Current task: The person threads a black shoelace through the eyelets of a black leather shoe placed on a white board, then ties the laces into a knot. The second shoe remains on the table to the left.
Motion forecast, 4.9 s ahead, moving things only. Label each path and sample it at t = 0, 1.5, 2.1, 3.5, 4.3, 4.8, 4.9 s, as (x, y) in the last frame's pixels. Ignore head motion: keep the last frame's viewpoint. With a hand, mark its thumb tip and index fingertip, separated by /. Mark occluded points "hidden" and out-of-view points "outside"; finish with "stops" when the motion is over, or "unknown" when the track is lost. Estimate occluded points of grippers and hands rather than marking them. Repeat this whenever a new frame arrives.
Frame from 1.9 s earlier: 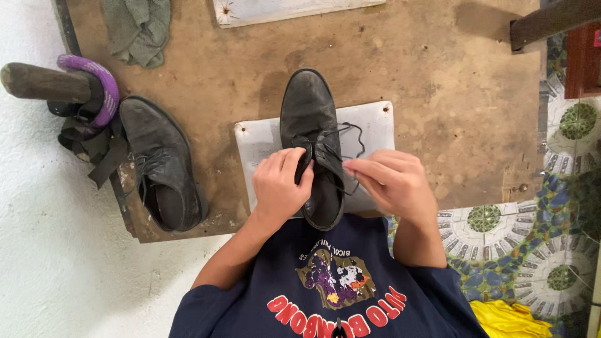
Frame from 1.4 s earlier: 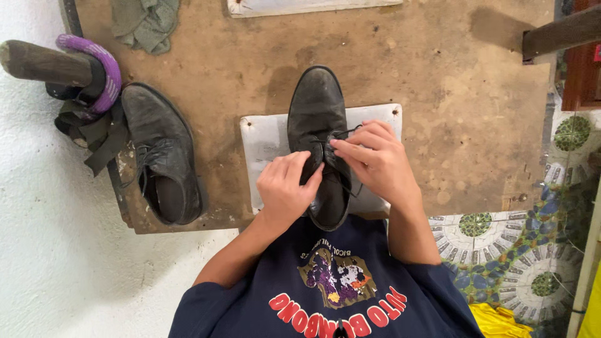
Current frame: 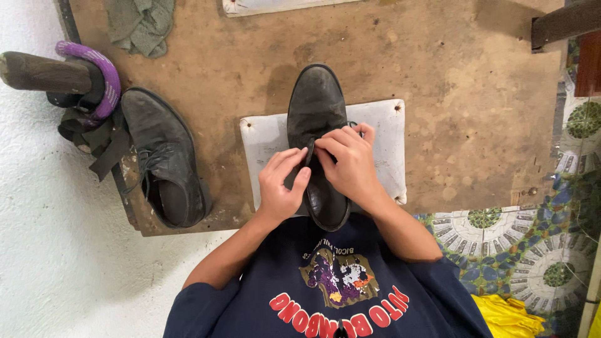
black leather shoe: (317, 141) (312, 151) stops
black shoelace: (321, 139) (278, 157) (312, 151) (318, 152) (310, 150) (315, 149) (316, 148)
left hand: (305, 166)/(304, 150) (75, 176)/(86, 177) (235, 170)/(222, 167) (289, 156)/(287, 170) (213, 193)/(210, 202) (149, 231)/(164, 207) (220, 188)/(226, 177)
right hand: (317, 147)/(318, 145) (325, 164)/(339, 130) (394, 152)/(397, 162) (367, 154)/(361, 159) (414, 147)/(423, 144) (319, 179)/(330, 156) (316, 181)/(328, 155)

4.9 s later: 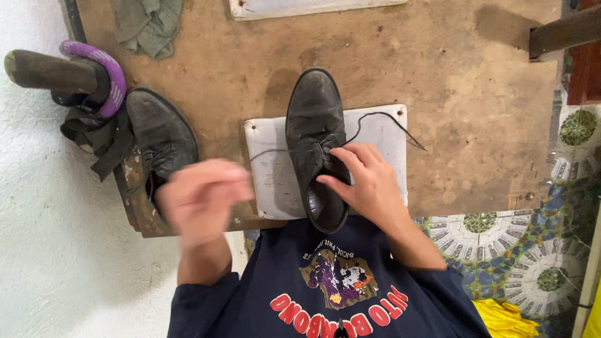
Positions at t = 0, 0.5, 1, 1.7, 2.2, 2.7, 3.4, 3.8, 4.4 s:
black leather shoe: (317, 150) (321, 148) (317, 146) (317, 145) (318, 145) (324, 150) (332, 147) (335, 144) (327, 139)
black shoelace: (325, 144) (347, 145) (343, 142) (345, 144) (345, 138) (356, 137) (385, 156) (383, 153) (361, 128)
left hand: (228, 183)/(235, 172) (317, 153)/(322, 147) (330, 157)/(329, 155) (328, 154)/(323, 155) (327, 156)/(324, 153) (328, 163)/(337, 153) (329, 157)/(337, 152) (332, 173)/(325, 138) (325, 164)/(318, 148)
right hand: (323, 178)/(336, 152) (341, 161)/(341, 153) (349, 152)/(342, 151) (342, 164)/(339, 153) (341, 157)/(338, 147) (348, 151)/(349, 148) (519, 181)/(522, 181) (468, 163)/(470, 164) (485, 131)/(490, 129)

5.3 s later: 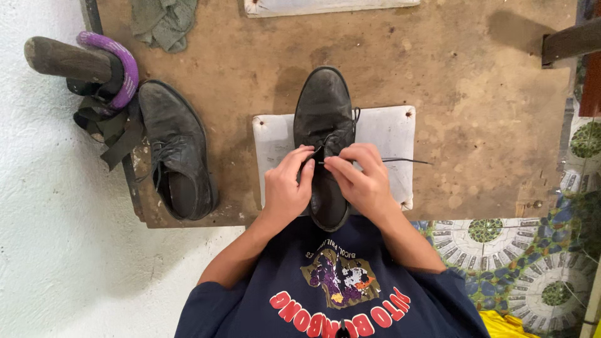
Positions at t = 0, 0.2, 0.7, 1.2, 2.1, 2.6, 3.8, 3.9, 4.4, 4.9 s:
black leather shoe: (324, 146) (323, 144) (325, 142) (324, 143) (325, 150) (326, 156) (319, 156) (319, 156) (319, 156) (323, 158)
black shoelace: (338, 134) (340, 134) (340, 135) (339, 135) (347, 133) (343, 139) (323, 149) (321, 151) stops
left hand: (310, 161)/(310, 152) (306, 158)/(308, 148) (300, 157)/(308, 149) (298, 160)/(306, 152) (303, 160)/(313, 154) (309, 161)/(312, 154) (280, 172)/(273, 177) (272, 163)/(261, 172) (226, 136)/(229, 159) (213, 137)/(223, 160)
right hand: (327, 164)/(331, 158) (324, 161)/(329, 158) (321, 157)/(325, 156) (319, 156)/(324, 156) (319, 161)/(326, 161) (320, 168)/(327, 164) (337, 160)/(343, 154) (337, 160)/(343, 155) (341, 159)/(347, 154) (336, 169)/(366, 170)

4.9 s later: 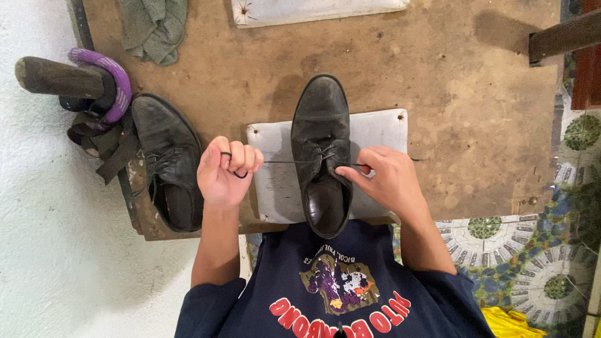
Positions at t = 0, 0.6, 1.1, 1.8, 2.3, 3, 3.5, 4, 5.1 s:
black shoelace: (321, 156) (323, 153) (324, 148) (338, 161) (361, 216) (346, 179) (336, 158) stops
left hand: (209, 144)/(221, 166) (202, 139)/(217, 160) (233, 148)/(237, 143) (296, 148)/(315, 149) (335, 167)/(343, 152) (292, 157)/(298, 154) (327, 179)/(328, 172) (330, 181)/(328, 179) (337, 182)/(331, 183)
right hand: (339, 171)/(369, 172) (344, 170)/(378, 164) (405, 152)/(409, 152) (360, 159)/(362, 157) (413, 160)/(406, 155) (365, 193)/(378, 179) (341, 189)/(348, 183) (346, 175)/(347, 170) (348, 180)/(345, 172)

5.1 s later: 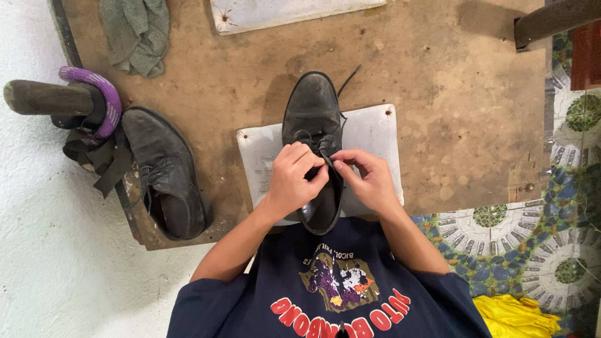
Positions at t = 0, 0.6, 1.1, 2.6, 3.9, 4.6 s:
black shoelace: (322, 139) (345, 153) (342, 147) (334, 143) (326, 141) (324, 145)
left hand: (325, 165)/(320, 166) (315, 162)/(305, 136) (318, 161)/(303, 141) (312, 162)/(299, 156) (302, 161)/(297, 153) (301, 169)/(298, 157)
right hand: (338, 165)/(334, 157) (486, 145)/(487, 145) (418, 120)/(420, 119) (397, 136)/(389, 128) (332, 161)/(317, 144) (312, 167)/(313, 161)

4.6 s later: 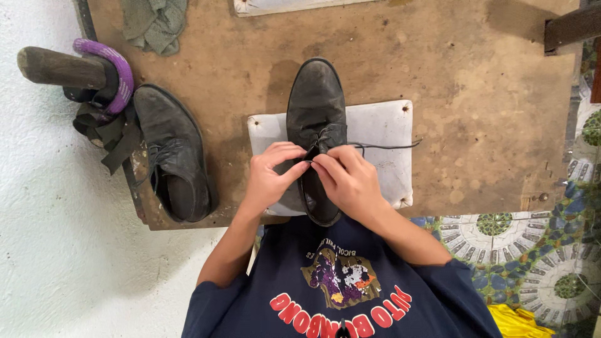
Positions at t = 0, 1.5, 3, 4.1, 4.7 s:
black shoelace: (331, 143) (313, 147) (319, 148) (319, 148) (313, 144)
left hand: (305, 165)/(302, 153) (210, 128)/(219, 132) (320, 172)/(309, 134) (279, 155)/(260, 171) (252, 161)/(239, 172)
right hand: (316, 164)/(318, 158) (315, 161)/(330, 129) (330, 174)/(343, 146) (354, 157)/(365, 157) (379, 156)/(393, 160)

